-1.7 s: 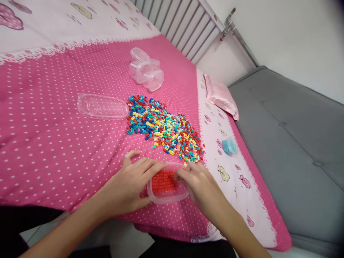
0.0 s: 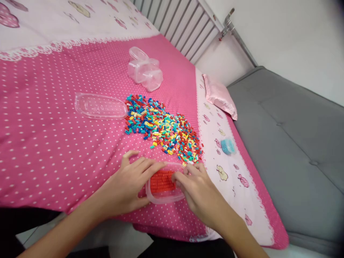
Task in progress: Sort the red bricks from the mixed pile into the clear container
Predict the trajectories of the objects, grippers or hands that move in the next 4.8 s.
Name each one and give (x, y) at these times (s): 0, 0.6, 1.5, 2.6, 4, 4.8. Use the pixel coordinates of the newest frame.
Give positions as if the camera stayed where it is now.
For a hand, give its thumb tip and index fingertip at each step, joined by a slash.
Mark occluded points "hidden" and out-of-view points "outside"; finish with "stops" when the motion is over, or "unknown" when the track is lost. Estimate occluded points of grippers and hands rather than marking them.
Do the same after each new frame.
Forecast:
clear container holding red bricks: (166, 183) (160, 180) (154, 171) stops
left hand: (149, 190)/(165, 170) (139, 188)/(160, 162) (124, 115)/(125, 119) (134, 120)/(132, 121) (138, 168)/(143, 148) (131, 180)/(148, 154)
right hand: (186, 181)/(177, 188) (195, 162)/(191, 159) (189, 168)/(182, 162) (188, 168)/(180, 161) (157, 167)/(154, 170) (150, 168)/(148, 170)

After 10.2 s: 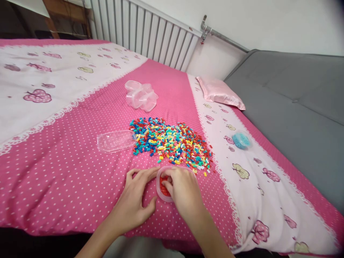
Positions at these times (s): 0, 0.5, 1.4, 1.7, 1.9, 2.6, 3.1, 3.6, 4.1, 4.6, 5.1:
clear container holding red bricks: (168, 185) (168, 185) (168, 185) (168, 185) (168, 185) (168, 185) (168, 185) (168, 185) (176, 183) stops
left hand: (150, 196)/(160, 168) (150, 195)/(160, 171) (151, 195)/(160, 170) (150, 195)/(160, 169) (150, 195)/(160, 167) (151, 195)/(160, 169) (151, 194)/(161, 168) (151, 193)/(160, 171) (154, 193)/(161, 171) (153, 193)/(161, 172) (157, 193)/(160, 170)
right hand: (167, 183)/(161, 182) (165, 183)/(162, 181) (169, 179)/(164, 181) (166, 186)/(161, 184) (165, 184)/(161, 183) (165, 185)/(163, 182) (166, 182)/(164, 181) (171, 180)/(168, 181) (183, 191)/(184, 181) (180, 189)/(182, 182) (187, 187)/(185, 177)

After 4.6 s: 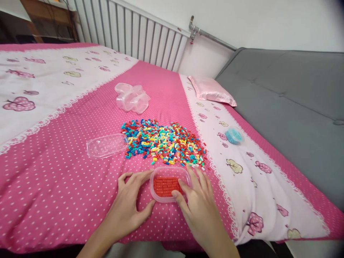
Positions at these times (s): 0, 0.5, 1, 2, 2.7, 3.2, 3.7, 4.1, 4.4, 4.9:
clear container holding red bricks: (170, 185) (170, 185) (166, 184) (167, 186) (169, 188) (162, 189) (160, 190) (160, 191) (163, 189) (163, 189)
left hand: (148, 196)/(154, 174) (151, 196)/(153, 173) (150, 191)/(152, 167) (152, 195)/(157, 172) (153, 197)/(158, 173) (157, 198)/(158, 172) stops
right hand: (174, 190)/(177, 183) (181, 188)/(179, 177) (189, 154)/(184, 153) (175, 157)/(172, 157) (185, 154)/(180, 154) (163, 179)/(158, 182) (163, 179)/(158, 181) (164, 180)/(159, 181) (167, 183)/(161, 184) (167, 183)/(161, 190)

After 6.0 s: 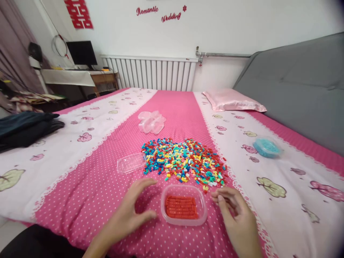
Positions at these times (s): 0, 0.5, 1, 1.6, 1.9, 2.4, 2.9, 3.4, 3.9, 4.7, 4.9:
clear container holding red bricks: (183, 206) (183, 206) (183, 206) (183, 206) (183, 206) (183, 206) (177, 197) stops
small red brick: hidden hidden (140, 168) (168, 187) (172, 190) hidden hidden hidden hidden hidden hidden
left hand: (155, 204)/(155, 182) (144, 171)/(147, 172) (143, 169)/(144, 168) (169, 190)/(174, 174) (168, 193)/(174, 180) (163, 184)/(170, 180) (181, 216)/(173, 174) (182, 215)/(174, 174) (181, 213)/(173, 174) (173, 211)/(166, 174) (170, 220)/(162, 175)
right hand: (219, 195)/(218, 192) (219, 197)/(216, 194) (215, 196)/(211, 194) (177, 195)/(169, 193) (178, 194)/(170, 195) (177, 189)/(174, 193) (175, 186)/(173, 187) (174, 187)/(174, 189) (177, 186)/(178, 191) (229, 183)/(226, 179) (217, 190)/(212, 187)

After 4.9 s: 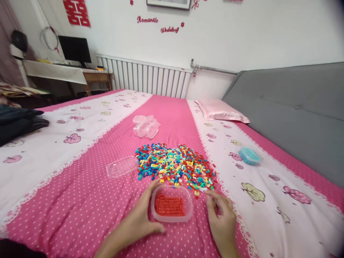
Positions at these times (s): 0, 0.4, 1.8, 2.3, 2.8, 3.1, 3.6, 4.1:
left hand: (164, 228)/(157, 181) (136, 171)/(138, 172) (169, 191)/(168, 194) (163, 183)/(167, 183) (165, 185)/(168, 185) (165, 186)/(167, 187) (164, 186)/(166, 184) (163, 225)/(163, 185)
right hand: (209, 197)/(204, 194) (201, 197)/(197, 194) (172, 191)/(165, 190) (177, 191)/(172, 193) (171, 193)/(171, 194) (171, 193)/(171, 194) (182, 196)/(175, 195) (179, 199)/(171, 196)

